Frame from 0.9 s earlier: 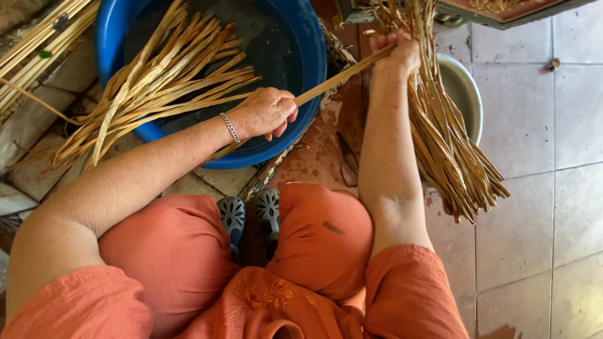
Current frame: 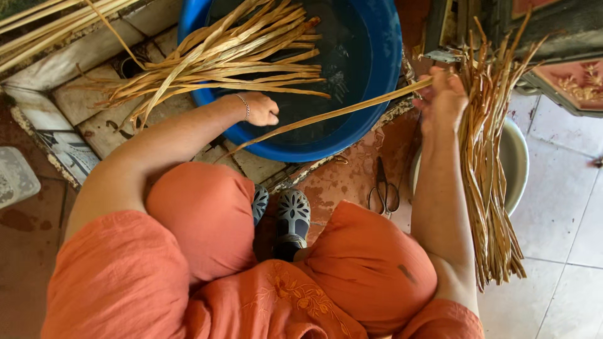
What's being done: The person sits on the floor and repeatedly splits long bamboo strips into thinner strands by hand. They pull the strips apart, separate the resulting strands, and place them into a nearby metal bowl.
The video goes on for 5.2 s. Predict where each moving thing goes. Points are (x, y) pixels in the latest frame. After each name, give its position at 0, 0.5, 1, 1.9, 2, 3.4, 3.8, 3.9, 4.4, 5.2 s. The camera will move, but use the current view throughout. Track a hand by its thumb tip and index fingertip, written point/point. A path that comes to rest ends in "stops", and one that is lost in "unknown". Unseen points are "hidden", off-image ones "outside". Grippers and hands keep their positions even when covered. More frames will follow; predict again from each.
long tan bamboo strip: (325, 116) (318, 121) (294, 142) (315, 120) (312, 125) (376, 114) (366, 104) (383, 97) (313, 143) (308, 122)
long tan bamboo strip: (243, 87) (234, 88) (243, 81) (283, 133) (280, 134) (362, 128) (384, 109) (387, 106) (323, 121) hidden
long tan bamboo strip: hidden hidden hidden (227, 94) (227, 94) (227, 94) (227, 94) (227, 91) (229, 83) (287, 128)
left hand: (277, 122)/(274, 117) (254, 104)/(257, 99) (314, 96)/(325, 89) (340, 75)/(335, 86) (336, 76)/(336, 85) (305, 132)/(295, 142) (258, 122)/(262, 110) (252, 110)/(255, 101) (285, 87)/(290, 86) (328, 90)/(330, 89)
right hand: (443, 71)/(432, 71) (390, 88)/(384, 88) (363, 85)/(342, 95) (345, 64)/(340, 58) (342, 65)/(335, 63) (486, 115)/(488, 111) (515, 98)/(502, 95) (507, 84)/(489, 80) (367, 89)/(368, 94) (342, 77)/(342, 73)

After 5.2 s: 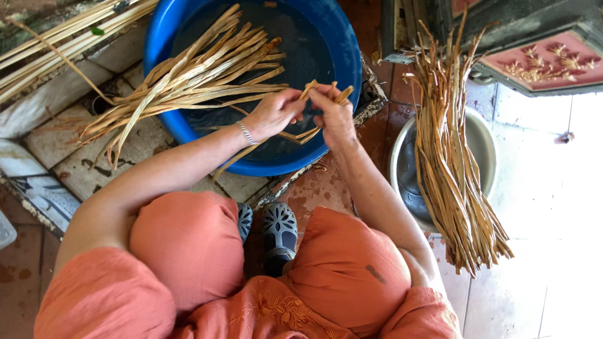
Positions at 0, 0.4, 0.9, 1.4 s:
long tan bamboo strip: (287, 137) (301, 124) (318, 108) (349, 118)
long tan bamboo strip: (253, 148) (246, 156) (302, 131) (317, 141)
left hand: (303, 104)/(305, 103) (304, 107)/(303, 123) (304, 124)/(297, 141) (282, 145)/(275, 160)
right hand: (314, 90)/(314, 86) (321, 84)/(305, 87) (405, 79)/(390, 74) (442, 108)/(431, 99)

